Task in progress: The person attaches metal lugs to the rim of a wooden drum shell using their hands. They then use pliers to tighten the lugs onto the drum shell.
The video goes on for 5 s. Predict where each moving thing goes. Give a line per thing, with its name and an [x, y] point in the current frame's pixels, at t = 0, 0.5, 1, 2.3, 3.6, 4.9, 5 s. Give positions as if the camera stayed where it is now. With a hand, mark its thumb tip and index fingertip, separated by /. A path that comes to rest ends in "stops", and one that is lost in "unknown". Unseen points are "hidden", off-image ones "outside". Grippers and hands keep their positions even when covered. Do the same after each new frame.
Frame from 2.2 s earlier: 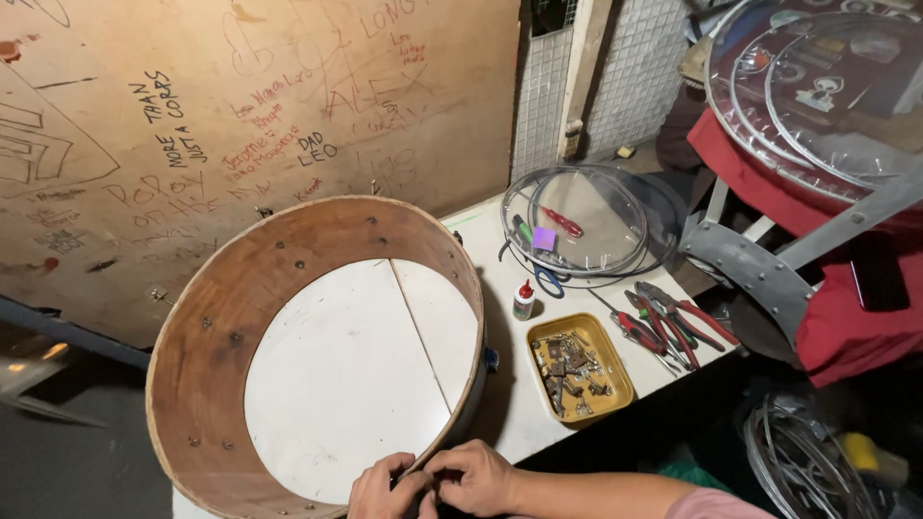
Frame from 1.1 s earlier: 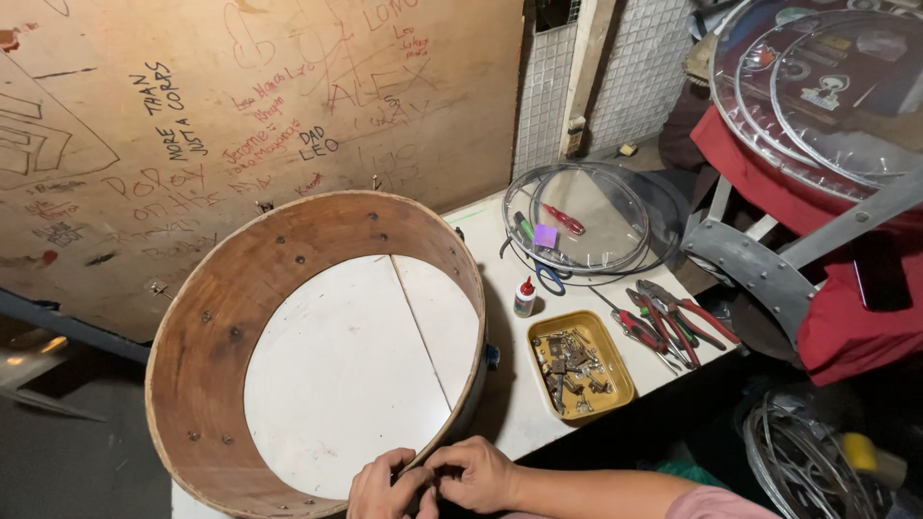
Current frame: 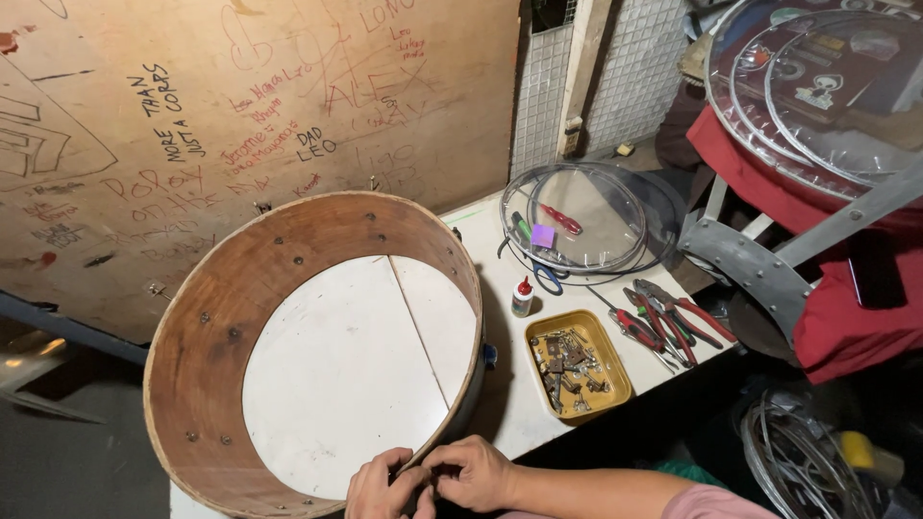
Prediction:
left hand: [425, 493]/[428, 470] [425, 484]/[418, 484] [418, 491]/[411, 475] [419, 494]/[411, 492] [421, 494]/[413, 490] [430, 495]/[429, 480] [424, 488]/[425, 471]
right hand: [440, 477]/[422, 469] [452, 484]/[434, 488] [425, 478]/[416, 474] [434, 488]/[415, 475] [437, 483]/[432, 476] [428, 490]/[426, 484] [425, 487]/[433, 487]

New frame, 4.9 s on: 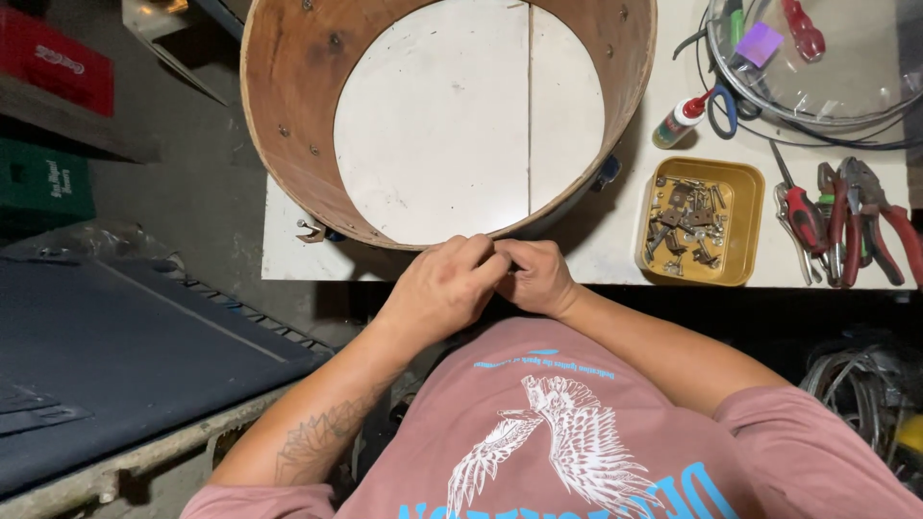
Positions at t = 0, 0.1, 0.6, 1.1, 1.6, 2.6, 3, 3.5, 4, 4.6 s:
left hand: [495, 275]/[499, 261] [491, 267]/[497, 252] [494, 273]/[499, 253] [486, 268]/[475, 260] [488, 269]/[474, 265] [490, 267]/[472, 268] [497, 278]/[483, 269] [495, 269]/[467, 257] [503, 271]/[470, 267] [494, 284]/[506, 253]

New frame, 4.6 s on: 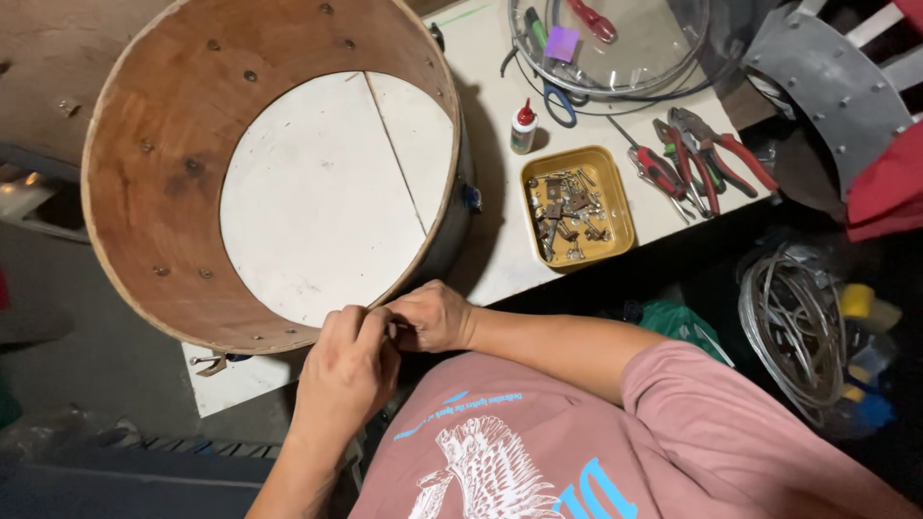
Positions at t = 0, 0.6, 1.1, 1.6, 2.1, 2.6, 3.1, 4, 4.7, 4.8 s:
metal claw lug with tension rod: [395, 330] [392, 319] [390, 325] [373, 341] [373, 344] hidden hidden hidden hidden hidden
left hand: [387, 346]/[385, 316] [375, 327]/[370, 304] [385, 322]/[358, 295] unknown
right hand: [385, 333]/[387, 320] [385, 331]/[390, 321] [380, 333]/[396, 324] [375, 341]/[376, 323] [375, 337]/[375, 325] [394, 336]/[388, 326] [400, 334]/[399, 318] [393, 334]/[388, 319] [405, 328]/[395, 321] [400, 335]/[395, 324]

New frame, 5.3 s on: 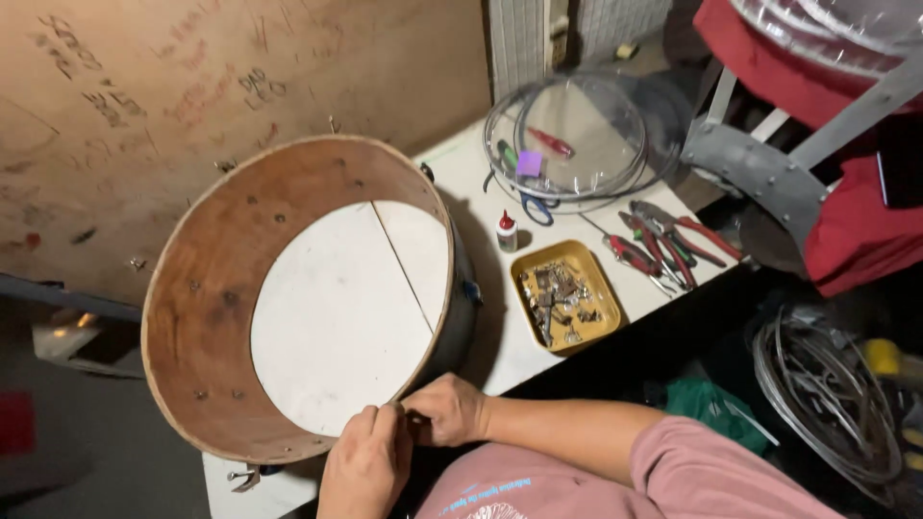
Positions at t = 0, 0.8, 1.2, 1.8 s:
metal claw lug with tension rod: [412, 418] [513, 339] [549, 311] [554, 298]
left hand: [401, 424]/[397, 419] [448, 382]/[445, 372] [516, 363]/[505, 341] [539, 348]/[528, 331]
right hand: [403, 426]/[413, 421] [447, 394]/[462, 396] [545, 350]/[541, 335] [584, 328]/[594, 305]

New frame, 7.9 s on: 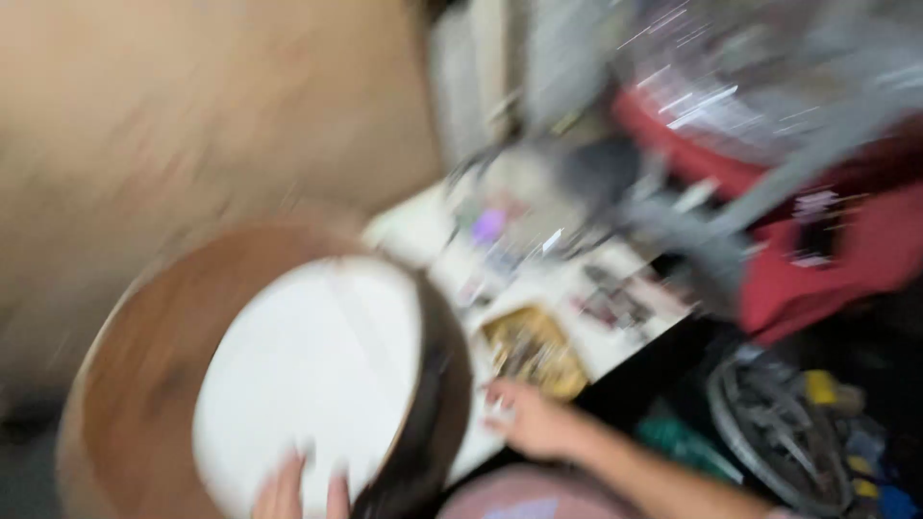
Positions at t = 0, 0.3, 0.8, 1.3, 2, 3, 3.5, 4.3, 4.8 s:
wooden drum shell: [260, 382] [226, 383] [214, 393] [234, 396] [229, 409] stops
left hand: [327, 472]/[288, 452] outside outside [322, 516]/outside outside outside outside outside outside
right hand: [486, 415]/[482, 387] [402, 464]/[417, 404] [352, 433]/[401, 383] [388, 384]/[409, 351] [414, 437]/[409, 407] outside outside outside outside

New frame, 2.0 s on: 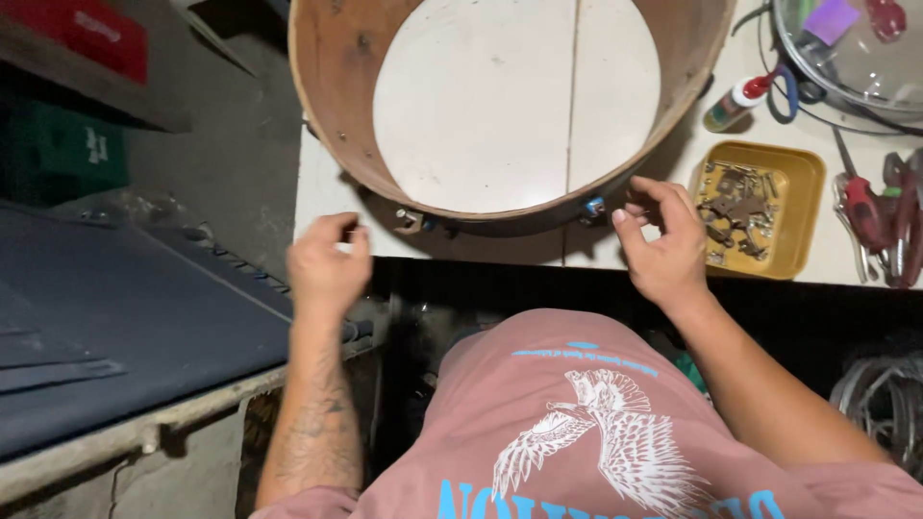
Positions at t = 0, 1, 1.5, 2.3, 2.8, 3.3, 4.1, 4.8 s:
metal claw lug with tension rod: [411, 222] [411, 222] [399, 236] [397, 240] [397, 239] [391, 235] stops
left hand: [361, 227]/[359, 216] [374, 223]/[378, 224] [412, 230]/[412, 234] [422, 237]/[406, 235] [422, 236]/[409, 233] stops
right hand: [620, 212]/[636, 180] [427, 235]/[429, 224] [392, 224]/[407, 217] [398, 220]/[408, 220] [406, 222]/[407, 223] [395, 225]/[398, 223] [395, 226]/[408, 216] [400, 227]/[407, 221]

